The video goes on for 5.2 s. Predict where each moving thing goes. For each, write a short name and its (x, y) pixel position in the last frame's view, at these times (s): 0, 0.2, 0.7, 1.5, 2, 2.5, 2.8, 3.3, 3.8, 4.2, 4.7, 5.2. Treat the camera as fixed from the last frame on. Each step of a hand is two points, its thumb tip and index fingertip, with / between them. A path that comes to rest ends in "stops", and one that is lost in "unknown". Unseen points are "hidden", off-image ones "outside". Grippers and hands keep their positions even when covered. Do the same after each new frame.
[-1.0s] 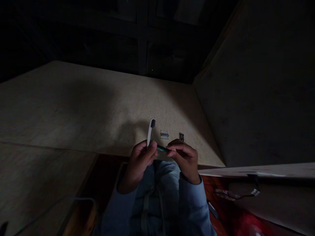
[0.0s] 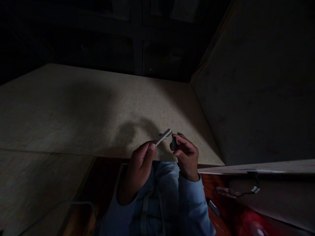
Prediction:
white toothbrush with dark bristles: (156, 145) (161, 146) (165, 157) (164, 154) (168, 158) (168, 159) (166, 151) (169, 157) (161, 154) (161, 154) (168, 159) (162, 151)
black and green razor cartridge: (174, 143) (176, 141) (179, 143) (180, 151) (176, 147) (186, 145) (185, 148) (182, 144) (178, 152) (179, 152) (182, 145) (181, 148)
left hand: (155, 145)/(160, 151) (160, 148)/(165, 150) (165, 158)/(164, 168) (163, 155)/(167, 155) (167, 159)/(170, 160) (167, 159)/(168, 160) (165, 153)/(167, 153) (168, 157)/(171, 159) (159, 156)/(165, 152) (160, 155)/(164, 153) (169, 160)/(168, 170) (163, 153)/(166, 153)
right hand: (172, 151)/(173, 136) (173, 147)/(174, 135) (179, 148)/(177, 137) (179, 156)/(175, 143) (177, 153)/(174, 140) (188, 153)/(182, 139) (187, 153)/(178, 140) (188, 152)/(178, 139) (179, 159)/(177, 145) (178, 158)/(177, 144) (184, 154)/(180, 139) (184, 156)/(177, 141)

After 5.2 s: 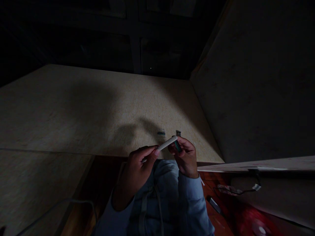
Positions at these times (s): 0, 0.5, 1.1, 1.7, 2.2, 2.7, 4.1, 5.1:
white toothbrush with dark bristles: (158, 149) (163, 155) (155, 145) (160, 143) (172, 138) (176, 138) (170, 143) (170, 143)
black and green razor cartridge: (177, 146) (181, 142) (175, 141) (190, 138) (197, 135) (197, 134) (197, 135) (187, 141)
black and silver razor handle: (178, 134) (178, 134) (178, 134) (178, 134) (178, 134) (178, 134) (197, 128) hidden
left hand: (159, 151)/(162, 151) (164, 154)/(164, 165) (156, 147)/(161, 153) (156, 142)/(158, 148) (167, 146)/(165, 139) (169, 146)/(169, 141) (180, 138)/(179, 136) (183, 143)/(180, 149)
right hand: (180, 154)/(174, 139) (183, 148)/(173, 135) (180, 149)/(171, 136) (188, 143)/(191, 134) (195, 138)/(198, 132) (196, 137)/(198, 132) (195, 139)/(197, 132) (186, 149)/(186, 135)

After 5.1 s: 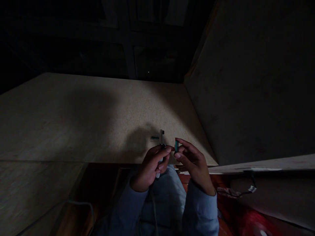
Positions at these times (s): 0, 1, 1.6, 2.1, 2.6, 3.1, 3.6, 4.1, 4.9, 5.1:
black and green razor cartridge: (177, 146) (157, 144) (165, 151) (168, 152) (168, 159) (169, 160) (167, 160) stops
black and silver razor handle: (160, 161) (148, 151) (156, 161) (150, 166) (152, 171) (153, 164) stops
left hand: (172, 148)/(171, 154) (158, 148)/(158, 151) (161, 154)/(161, 149) (154, 149)/(165, 151) (156, 161)/(159, 171) (158, 160)/(159, 163) (162, 164)/(155, 161) (162, 166)/(156, 164) (162, 167)/(157, 167) (163, 168)/(157, 168)
right hand: (176, 154)/(176, 140) (167, 155)/(165, 144) (167, 152)/(160, 148) (165, 158)/(166, 147) (167, 169)/(166, 149) (167, 172)/(167, 151) (166, 174)/(165, 152) stops

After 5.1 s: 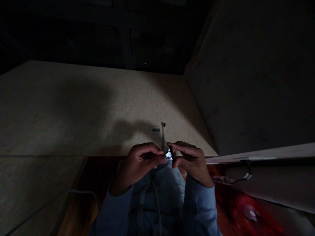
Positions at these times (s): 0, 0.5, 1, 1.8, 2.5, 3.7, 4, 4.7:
black and green razor cartridge: (172, 152) (171, 151) (173, 155) (172, 150) (172, 148) (177, 140) (176, 140) (171, 144)
black and silver razor handle: (159, 156) (159, 156) (161, 159) (161, 154) (160, 152) (165, 146) (165, 146) (162, 149)
left hand: (168, 159)/(162, 159) (168, 157)/(162, 159) (171, 160)/(168, 162) (166, 152)/(169, 153) (164, 152)/(167, 149) (164, 148)/(165, 152) (164, 148)/(164, 155) (163, 145)/(162, 159)
right hand: (171, 166)/(170, 145) (172, 161)/(169, 146) (173, 166)/(171, 149) (172, 158)/(169, 145) (170, 156)/(171, 144) (176, 146)/(175, 136) (179, 145)/(174, 136) (173, 151)/(168, 140)

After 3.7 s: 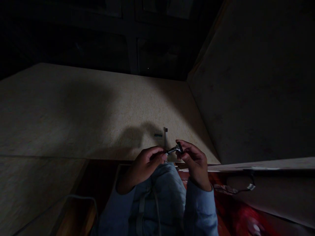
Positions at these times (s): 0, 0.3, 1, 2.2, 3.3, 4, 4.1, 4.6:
black and green razor cartridge: (180, 147) (180, 146) (175, 150) (173, 153) (179, 153) (183, 146) (186, 143) (188, 138)
black and silver razor handle: (168, 152) (168, 152) (166, 155) (164, 157) (164, 157) (164, 148) stops
left hand: (168, 154)/(168, 158) (168, 155)/(167, 162) (167, 152)/(165, 166) (167, 153)/(162, 168) (167, 153)/(160, 168) (168, 147)/(169, 152) (169, 147)/(170, 148) (172, 144)/(171, 148)
right hand: (180, 153)/(178, 142) (183, 152)/(178, 142) (177, 157)/(172, 146) (175, 161)/(169, 147) (182, 162)/(175, 147) (182, 151)/(181, 141) (184, 147)/(185, 139) (186, 142)/(189, 134)

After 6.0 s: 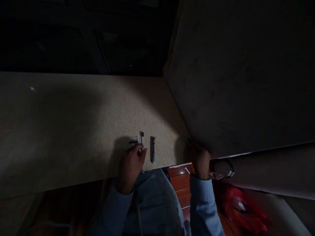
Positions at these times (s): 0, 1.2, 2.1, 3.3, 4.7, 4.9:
razor cartridge in clear plastic cover: (133, 141) (133, 143) (135, 143) (133, 144) (127, 147) (126, 148)
left hand: (145, 149)/(144, 149) (130, 147)/(131, 142) (134, 144)/(136, 144) (130, 145)/(134, 142) (127, 152)/(127, 144) (124, 151)/(125, 144)
right hand: (190, 145)/(187, 143) (188, 147)/(189, 142) (187, 149)/(188, 143) (187, 149)/(186, 145) (156, 148)/(157, 144) (153, 147)/(154, 146)

